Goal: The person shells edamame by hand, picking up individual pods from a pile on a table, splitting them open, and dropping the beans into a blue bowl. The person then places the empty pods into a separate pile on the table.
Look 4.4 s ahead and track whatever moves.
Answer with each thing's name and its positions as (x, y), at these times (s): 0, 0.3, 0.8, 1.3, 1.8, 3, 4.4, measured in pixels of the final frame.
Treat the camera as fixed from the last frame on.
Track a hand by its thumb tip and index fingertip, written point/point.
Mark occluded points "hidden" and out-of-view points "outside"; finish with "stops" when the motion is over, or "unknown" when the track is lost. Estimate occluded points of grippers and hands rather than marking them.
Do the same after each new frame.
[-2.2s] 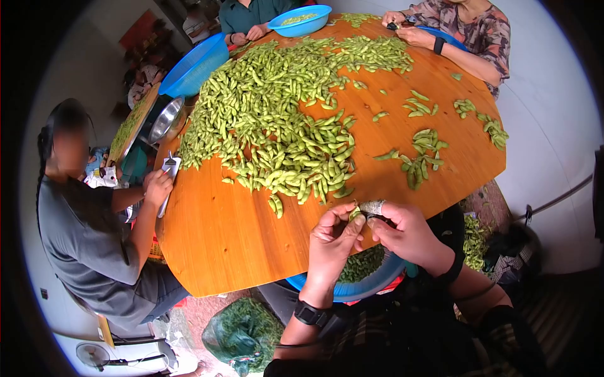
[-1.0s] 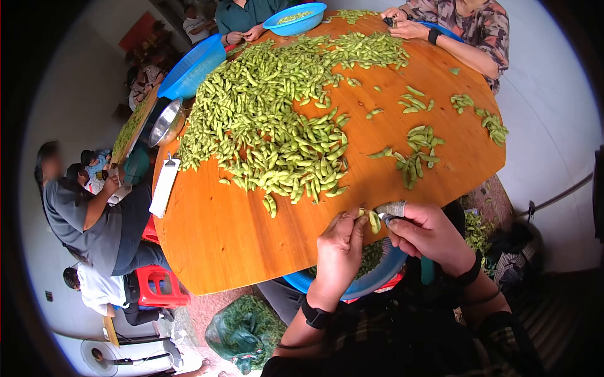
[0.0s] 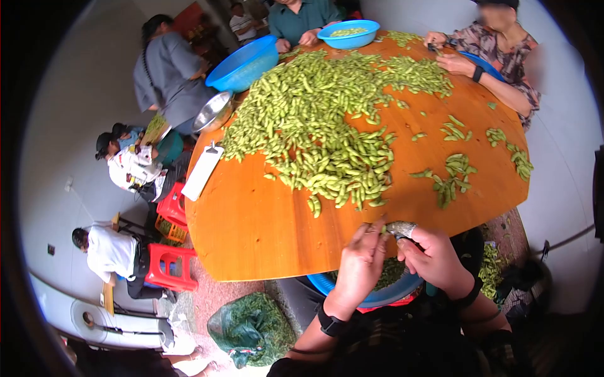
small knife with teal handle: (427, 275) (421, 278) (407, 289) (385, 312) (371, 316) (420, 233) hidden
green edamame pod: (385, 229) (382, 239) (376, 254) (350, 274) (347, 281) hidden hidden
left hand: (384, 238)/(382, 218) (382, 252)/(385, 224) (371, 261)/(372, 241) (341, 271)/(339, 268) (339, 284)/(339, 277) (350, 199)/(349, 194) (376, 230)/(379, 216)
right hand: (402, 245)/(397, 244) (400, 251)/(396, 256) (386, 255)/(380, 255) (366, 276)/(359, 271) (353, 286)/(351, 284) (407, 217)/(401, 217) (387, 234)/(383, 231)

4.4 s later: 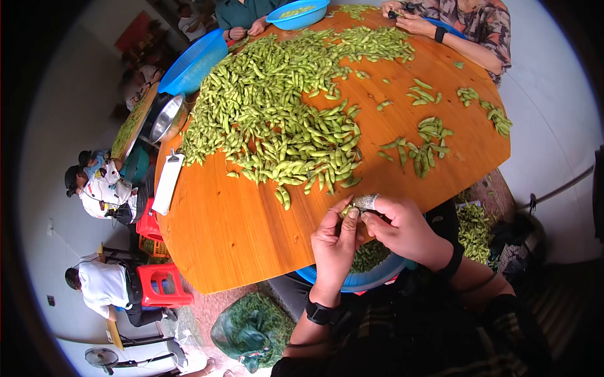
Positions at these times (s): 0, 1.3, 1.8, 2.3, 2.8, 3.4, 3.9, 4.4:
small knife with teal handle: hidden (434, 207) (435, 209) (433, 209) (433, 211) (424, 237) (412, 265) (412, 267)
blue plastic basket of shelled beans: (357, 253) (357, 253) (361, 249) (367, 273) stops
green edamame pod: (349, 210) (401, 167) (402, 167) (399, 169) (403, 166) stops
green edamame pod: (285, 197) (285, 197) (285, 197) (285, 197) (281, 193) (340, 220) (354, 228) (358, 224)
left hand: (353, 214)/(353, 198) (337, 252)/(338, 242) (367, 289)/(366, 279) (337, 269)/(338, 268) (285, 205)/(278, 207) (349, 249)/(332, 214) (356, 247)/(349, 220) (361, 236)/(352, 216)
right hand: (365, 218)/(361, 215) (412, 172)/(406, 171) (413, 173)/(405, 168) (414, 167)/(410, 172) (413, 172)/(405, 169) (364, 248)/(355, 241) (373, 234)/(372, 243) (377, 234)/(380, 245)

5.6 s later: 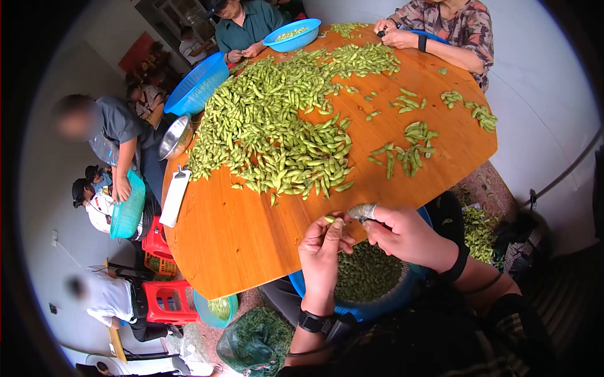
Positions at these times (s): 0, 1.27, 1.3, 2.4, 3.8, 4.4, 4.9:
small knife with teal handle: hidden (401, 260) (401, 259) (397, 266) (390, 234) (381, 239) (366, 238)
green edamame pod: (332, 220) (349, 225) (349, 225) (353, 238) hidden hidden hidden
green edamame pod: hidden hidden hidden hidden (333, 204) (332, 208) (318, 208)
left hand: (338, 223)/(341, 214) (356, 224)/(356, 208) (356, 224)/(356, 209) (361, 248)/(363, 247) (338, 210)/(326, 188) (336, 218)/(327, 197) (315, 208)/(323, 195)
right hand: (366, 227)/(368, 230) (364, 228)/(360, 232) (365, 229)/(360, 233) (366, 238)/(360, 242) (352, 210)/(349, 215) (344, 214)/(339, 215) (330, 212)/(323, 211)

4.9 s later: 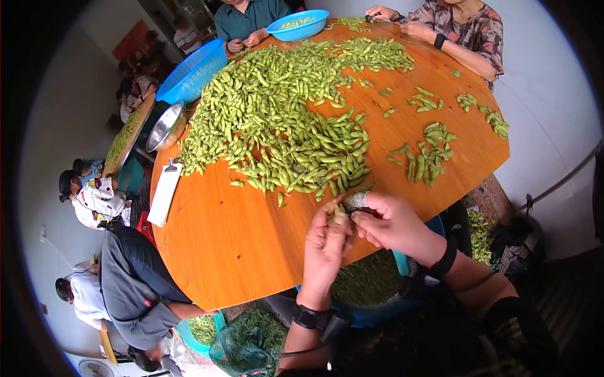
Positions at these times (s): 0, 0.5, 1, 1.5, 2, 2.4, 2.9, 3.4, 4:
small knife with teal handle: (394, 247) (391, 248) (414, 244) (411, 253) (403, 252) (400, 246) (400, 250) (450, 197) (451, 200)
green edamame pod: (339, 212) (344, 204) (325, 214) (350, 216) (347, 215) (343, 213) (346, 208) (420, 151) (417, 157)
left hand: (338, 213)/(345, 198) (332, 215)/(333, 201) (338, 219)/(331, 208) (355, 226)/(348, 206) (352, 223)/(346, 203) (333, 216)/(342, 201) (336, 213)/(346, 200) (333, 254)/(331, 246) (349, 252)/(349, 248)
right hand: (355, 217)/(345, 216) (360, 210)/(353, 213) (379, 213)/(367, 204) (368, 224)/(366, 224) (363, 221)/(350, 219) (359, 217)/(357, 225) (364, 214)/(352, 210) (435, 152)/(428, 150) (434, 158)/(435, 165)

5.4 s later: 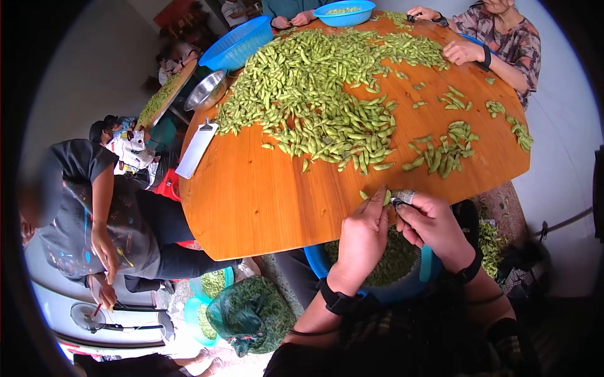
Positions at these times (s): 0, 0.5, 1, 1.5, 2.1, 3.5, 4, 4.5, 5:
small knife with teal handle: (426, 249) (420, 246) (421, 239) (414, 246) (436, 235) (433, 260) stops
green edamame pod: (386, 197) (382, 199) (378, 200) (375, 203) (401, 185) hidden hidden hidden hidden
left hand: (383, 210)/(383, 187) (385, 208)/(386, 192) (373, 198)/(380, 189) (369, 200)/(380, 191) (365, 232)/(379, 224) (395, 222)/(395, 215) (393, 225)/(395, 222) (388, 215)/(390, 210) (392, 218)/(392, 207)
right hand: (401, 207)/(397, 216) (397, 204)/(390, 209) (393, 203)/(386, 208) (391, 209)/(383, 207) (419, 186)/(410, 188) (408, 224)/(405, 230) (411, 221)/(404, 224) (410, 222)/(404, 223) (406, 230)/(410, 232)

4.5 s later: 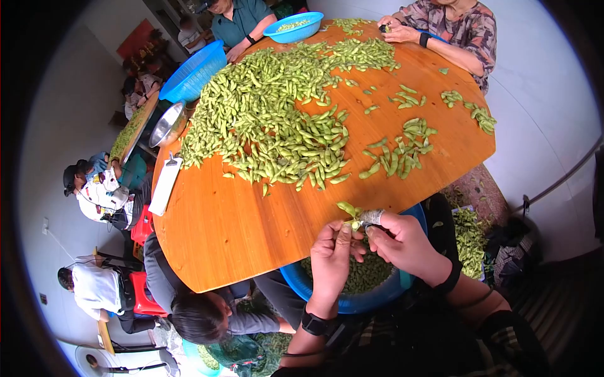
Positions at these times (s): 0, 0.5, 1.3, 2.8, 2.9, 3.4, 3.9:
small knife with teal handle: (401, 264) (403, 267) (405, 269) (420, 252) (421, 256) (424, 260) (422, 268)
green edamame pod: (351, 212) (349, 224) (351, 215) (369, 217) (369, 220) (372, 227) (366, 240)
left hand: (348, 227)/(351, 221) (352, 229)/(351, 219) (357, 239)/(355, 217) (353, 253)/(356, 239) (359, 247)/(349, 226) (355, 239)/(365, 231) (365, 242)/(360, 221)
right hand: (370, 231)/(365, 233) (368, 239)/(372, 240) (371, 235)/(371, 241) (394, 211)/(382, 212) (394, 213)/(381, 212) (395, 223)/(392, 232) (387, 236)/(385, 246)

